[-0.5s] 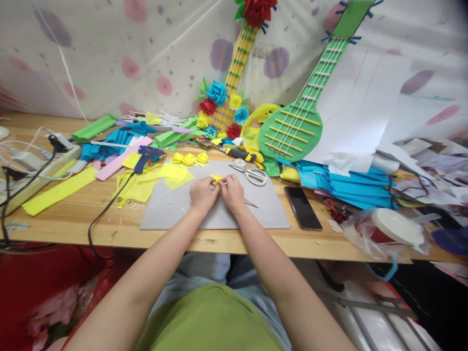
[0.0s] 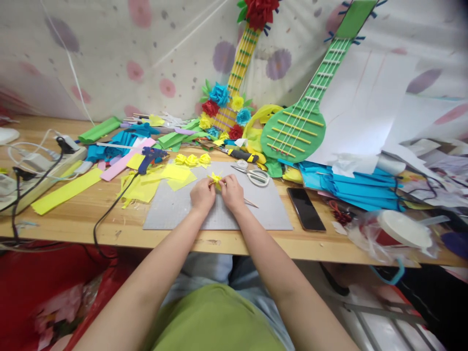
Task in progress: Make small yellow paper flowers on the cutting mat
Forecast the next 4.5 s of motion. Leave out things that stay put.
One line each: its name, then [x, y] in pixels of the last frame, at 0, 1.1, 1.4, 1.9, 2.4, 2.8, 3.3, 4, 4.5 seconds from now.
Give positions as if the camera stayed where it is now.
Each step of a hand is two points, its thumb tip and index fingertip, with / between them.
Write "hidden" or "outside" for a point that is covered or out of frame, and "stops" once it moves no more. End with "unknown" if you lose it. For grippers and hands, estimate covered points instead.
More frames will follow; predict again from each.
left hand: [213, 184]/[214, 183] [213, 183]/[214, 186] [212, 179]/[214, 182] [207, 175]/[209, 179] [208, 177]/[209, 179] [208, 175]/[207, 180] [208, 175]/[209, 181] [208, 182]/[207, 179] [208, 182]/[207, 179]

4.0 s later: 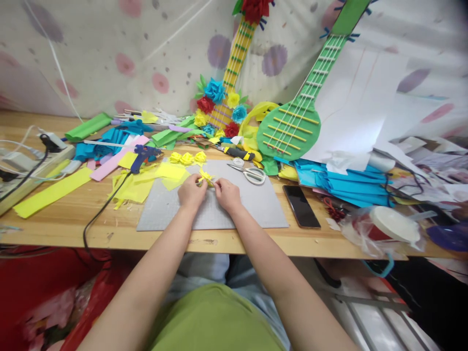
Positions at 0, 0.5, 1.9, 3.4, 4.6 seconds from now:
thin wooden stick: [211, 182] [210, 183] hidden hidden [198, 177]
right hand: [215, 184]/[215, 185] [213, 185]/[213, 185] [210, 186]/[209, 180] [210, 189]/[201, 180] [209, 191]/[200, 181]

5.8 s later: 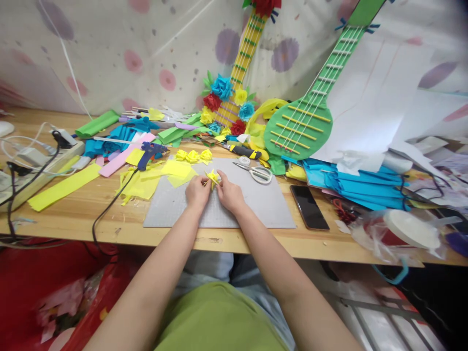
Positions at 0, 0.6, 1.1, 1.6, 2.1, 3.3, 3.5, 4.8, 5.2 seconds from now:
thin wooden stick: hidden [214, 181] [223, 172] [222, 179] [218, 175] [209, 172] [210, 172] [211, 171] [217, 170]
left hand: [209, 181]/[209, 182] [201, 176]/[201, 177] [206, 178]/[207, 174] [213, 186]/[208, 186] [205, 180]/[205, 178] [209, 181]/[210, 179] [209, 181]/[211, 179] [208, 182]/[209, 176] [213, 181]/[213, 173]
right hand: [218, 187]/[218, 171] [218, 187]/[217, 182] [225, 183]/[227, 180] [219, 185]/[224, 182] [223, 184]/[225, 182] [215, 182]/[215, 179] [214, 180]/[216, 175] [215, 180]/[214, 178] [220, 179]/[218, 178]

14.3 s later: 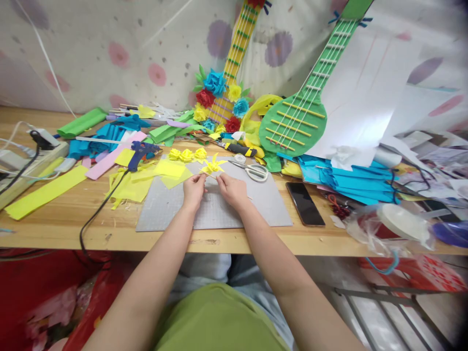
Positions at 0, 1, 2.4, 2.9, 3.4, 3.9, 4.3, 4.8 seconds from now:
thin wooden stick: [215, 178] [215, 178] [219, 178] [224, 180] [228, 183] [220, 177] stops
left hand: [207, 173]/[208, 177] [208, 174]/[207, 174] [214, 168]/[211, 168] [213, 170]/[208, 168] [217, 170]/[206, 168] [212, 168]/[206, 168] stops
right hand: [218, 178]/[219, 182] [218, 179]/[219, 186] [221, 179]/[221, 181] [206, 166]/[206, 161] [208, 155]/[208, 152] [219, 175]/[223, 170] [220, 180]/[219, 181] [218, 179]/[219, 177]

